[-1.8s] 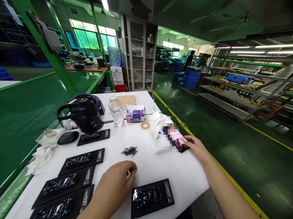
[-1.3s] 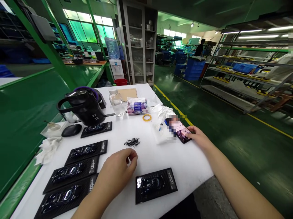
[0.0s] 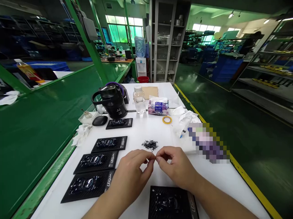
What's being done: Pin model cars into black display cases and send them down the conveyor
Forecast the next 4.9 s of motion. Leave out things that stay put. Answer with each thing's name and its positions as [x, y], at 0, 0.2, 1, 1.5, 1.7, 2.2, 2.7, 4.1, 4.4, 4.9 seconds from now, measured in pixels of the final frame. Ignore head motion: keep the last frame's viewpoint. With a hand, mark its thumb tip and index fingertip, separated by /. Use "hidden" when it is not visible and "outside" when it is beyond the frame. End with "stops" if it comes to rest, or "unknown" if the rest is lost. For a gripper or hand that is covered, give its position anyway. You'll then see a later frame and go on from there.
model car on black display base: [173, 204] [173, 204] [173, 204] [173, 204] [173, 204] [173, 204] [173, 204] [153, 202] [152, 202] [152, 187]
small black pin: [155, 158] [155, 159] [158, 155] [159, 155] [159, 156] [159, 156] [147, 147] hidden hidden outside
left hand: [151, 160]/[155, 161] [153, 160]/[153, 165] [157, 155]/[156, 161] [159, 155]/[158, 161] [156, 156]/[156, 156] [158, 157]/[159, 161] [144, 146]/[144, 147] [147, 207]/[152, 205] [145, 207]/[148, 205] outside
right hand: [158, 159]/[155, 162] [158, 161]/[155, 165] [160, 156]/[159, 159] [162, 158]/[161, 159] [161, 157]/[160, 159] [161, 158]/[160, 159] outside/[181, 180] outside/[159, 203] outside/[160, 204] unknown

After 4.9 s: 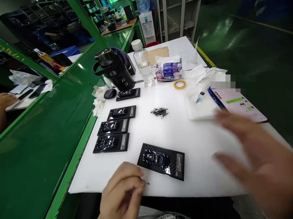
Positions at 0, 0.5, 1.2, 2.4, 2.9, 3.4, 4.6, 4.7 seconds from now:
model car on black display base: [161, 161] [161, 161] [161, 161] [161, 161] [161, 161] [154, 101] [156, 94] [156, 94]
model car on black display base: [111, 143] [111, 143] [111, 143] [111, 143] [111, 143] [111, 143] [117, 168] [117, 168]
glue syringe: [203, 92] [198, 84] [198, 139] [159, 182] hidden hidden [204, 96] [204, 96]
small black pin: [147, 183] [161, 190] [162, 183] hidden hidden [95, 172] hidden hidden
left hand: [138, 183]/[143, 186] [152, 188]/[159, 190] [157, 180]/[160, 184] [153, 175]/[159, 177] unknown

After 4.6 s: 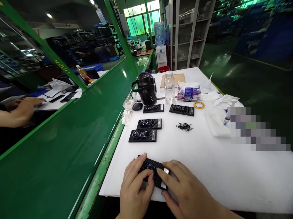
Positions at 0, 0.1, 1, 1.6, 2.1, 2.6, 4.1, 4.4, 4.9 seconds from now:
model car on black display base: [153, 171] [154, 170] [151, 170] [151, 172] [115, 175] [21, 187] hidden hidden hidden
left hand: [148, 174]/[153, 172] [148, 174]/[153, 173] [147, 168]/[142, 154] [142, 174]/[143, 153] [106, 184]/[106, 162] [101, 146]/[97, 134] [171, 124]/[170, 126] [166, 123]/[169, 125] [168, 127]/[172, 126]
right hand: [169, 190]/[156, 170] [169, 190]/[156, 171] [165, 190]/[154, 172] [165, 191]/[154, 174] [189, 171]/[178, 159] [195, 126]/[193, 130] [179, 129]/[177, 131] [188, 123]/[186, 128] [176, 129]/[175, 132]

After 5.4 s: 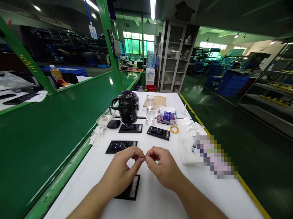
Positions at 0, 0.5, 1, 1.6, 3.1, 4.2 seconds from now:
model car on black display base: [129, 188] [129, 188] [129, 188] [120, 189] [120, 190] [119, 198]
left hand: [143, 156]/[143, 161] [142, 158]/[142, 165] [139, 157]/[137, 164] [112, 192]/[118, 190] [114, 186]/[111, 170] [116, 197]/[110, 173]
right hand: [147, 159]/[146, 162] [148, 164]/[148, 168] [146, 159]/[143, 163] [133, 206]/[124, 189] [133, 204]/[120, 190] [136, 201]/[122, 194]

